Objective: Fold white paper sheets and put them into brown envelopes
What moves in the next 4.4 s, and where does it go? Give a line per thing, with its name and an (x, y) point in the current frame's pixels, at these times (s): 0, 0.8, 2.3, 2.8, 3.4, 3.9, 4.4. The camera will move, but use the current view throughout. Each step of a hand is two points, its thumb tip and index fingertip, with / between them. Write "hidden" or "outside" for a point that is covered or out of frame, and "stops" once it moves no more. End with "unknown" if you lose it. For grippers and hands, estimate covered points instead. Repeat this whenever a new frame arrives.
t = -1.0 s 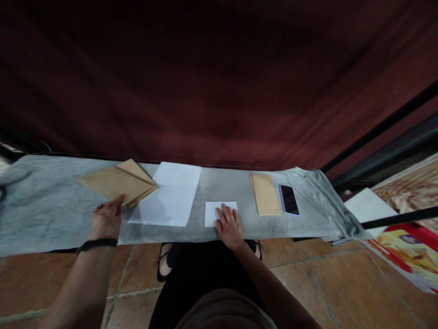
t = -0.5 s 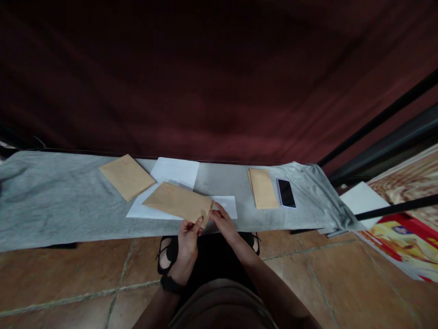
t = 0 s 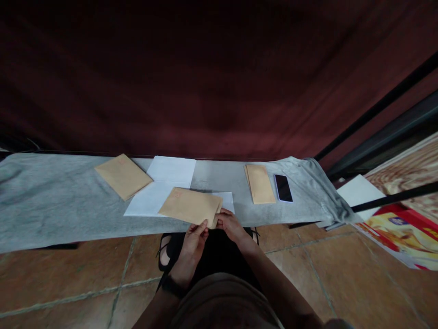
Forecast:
brown envelope: (191, 207) (200, 212) (211, 249) (212, 244) (185, 211) (182, 202) (177, 201)
folded white paper: (223, 201) (223, 201) (223, 201) (223, 201) (223, 201) (223, 201) (213, 201)
right hand: (212, 215)/(210, 215) (223, 215)/(220, 214) unknown

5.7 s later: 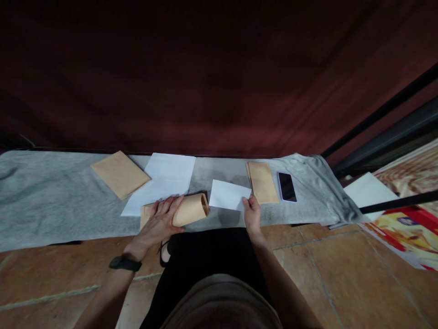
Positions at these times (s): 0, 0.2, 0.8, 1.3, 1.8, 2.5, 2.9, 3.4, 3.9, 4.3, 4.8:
brown envelope: (175, 212) (174, 212) (174, 211) (177, 209) (195, 209) (198, 208) (208, 193) (211, 192) stops
folded white paper: (230, 196) (222, 200) (221, 203) (222, 206) (226, 203) (228, 204) hidden hidden hidden hidden hidden
left hand: (180, 225)/(182, 197) (181, 225)/(181, 197) (183, 223)/(181, 195) (186, 222)/(185, 194) (202, 223)/(204, 195) (201, 221)/(207, 195) (196, 213)/(187, 202) (217, 212)/(214, 209) (208, 207)/(207, 200) (203, 207)/(201, 197) (221, 183)/(221, 173)
right hand: (243, 199)/(241, 200) (236, 201)/(234, 202) (233, 202)/(232, 206) (233, 205)/(233, 211) (219, 210)/(217, 214) (222, 208)/(223, 205) (227, 204)/(225, 204) (226, 211)/(225, 210) (228, 210)/(229, 212) (223, 210)/(218, 203) (221, 211)/(216, 205)

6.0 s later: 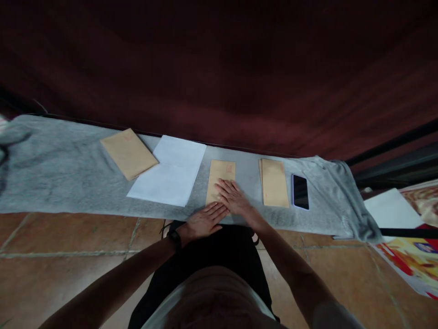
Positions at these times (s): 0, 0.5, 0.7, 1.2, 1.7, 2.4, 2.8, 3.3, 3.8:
left hand: (222, 228)/(228, 213) (222, 228)/(229, 212) (222, 225)/(228, 213) (219, 221)/(227, 213) (219, 221)/(228, 213) (225, 192)/(229, 183) (230, 181)/(233, 171) (225, 198)/(231, 188) (214, 213)/(219, 207)
right hand: (219, 198)/(214, 187) (217, 180)/(217, 168) (216, 192)/(213, 179) (218, 194)/(213, 183) (220, 185)/(220, 173) (220, 214)/(221, 201) (220, 214)/(220, 200) (227, 212)/(222, 205) (226, 213)/(223, 207)

